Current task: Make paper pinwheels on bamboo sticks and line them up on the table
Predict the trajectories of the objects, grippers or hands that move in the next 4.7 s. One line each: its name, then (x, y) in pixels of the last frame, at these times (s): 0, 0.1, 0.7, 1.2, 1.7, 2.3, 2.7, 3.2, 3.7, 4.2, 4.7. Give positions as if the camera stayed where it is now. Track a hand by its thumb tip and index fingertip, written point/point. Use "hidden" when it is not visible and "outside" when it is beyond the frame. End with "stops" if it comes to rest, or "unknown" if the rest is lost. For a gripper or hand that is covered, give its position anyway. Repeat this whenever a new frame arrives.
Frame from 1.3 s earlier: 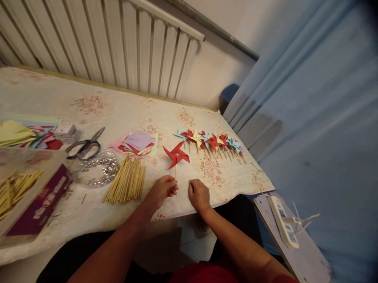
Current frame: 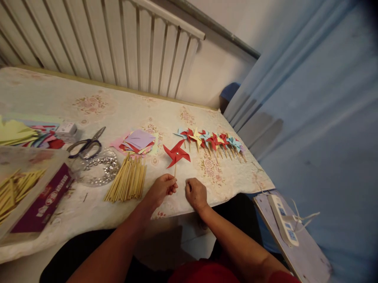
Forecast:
red paper pinwheel on a bamboo stick: (177, 154) (176, 155) (168, 153) stops
right hand: (189, 185)/(187, 184) (189, 185)/(187, 184) (188, 184)/(187, 186) (209, 167)/(206, 163) (205, 161)/(205, 156) stops

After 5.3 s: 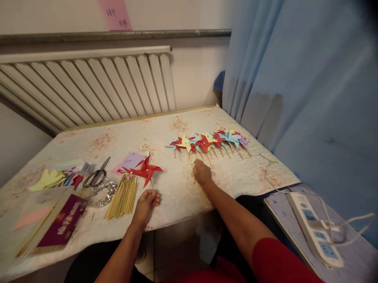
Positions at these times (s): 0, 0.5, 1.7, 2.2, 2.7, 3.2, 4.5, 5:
right hand: (196, 167)/(194, 163) (186, 169)/(186, 164) (187, 169)/(187, 163) (178, 171)/(178, 166) (177, 170)/(176, 165) (178, 169)/(178, 164) (186, 166)/(185, 165) (186, 166)/(186, 164)

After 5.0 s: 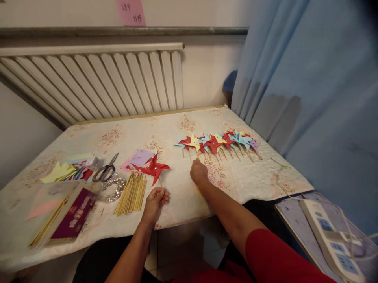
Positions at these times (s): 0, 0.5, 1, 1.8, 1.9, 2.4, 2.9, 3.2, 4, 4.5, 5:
right hand: (195, 166)/(194, 164) (195, 165)/(194, 164) (196, 164)/(196, 162) (198, 163)/(196, 162) (198, 163)/(197, 161) (188, 165)/(190, 162) (189, 165)/(191, 163) (190, 165)/(191, 161) (200, 180)/(197, 179) stops

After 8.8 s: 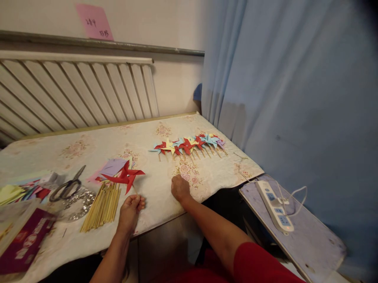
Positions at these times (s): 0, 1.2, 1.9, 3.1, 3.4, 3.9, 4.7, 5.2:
right hand: (174, 182)/(174, 183) (174, 182)/(174, 183) (173, 182)/(174, 183) (174, 182)/(174, 183) (184, 178)/(181, 180) (203, 162)/(202, 162) (202, 159)/(203, 160) (204, 159)/(203, 159)

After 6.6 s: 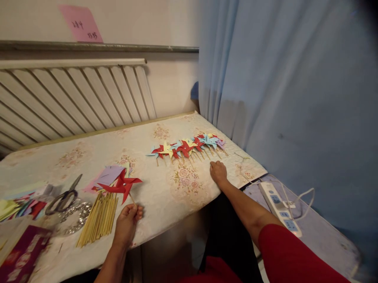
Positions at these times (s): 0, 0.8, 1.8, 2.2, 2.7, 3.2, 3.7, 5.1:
red paper pinwheel on a bamboo stick: (122, 186) (122, 185) (123, 184) (123, 184) (123, 184) (123, 184) (123, 184) (137, 182)
left hand: (139, 206)/(137, 207) (139, 205)/(137, 206) (139, 205)/(137, 206) (140, 204)/(137, 206) (140, 204)/(137, 206) (140, 205)/(137, 206) (140, 205)/(137, 205) (148, 203)/(147, 205)
right hand: (212, 166)/(211, 165) (211, 164)/(211, 163) (211, 160)/(214, 160) (212, 159)/(214, 160) (212, 159)/(214, 160) (213, 158)/(215, 160) (219, 161)/(221, 162) (212, 171)/(211, 174)

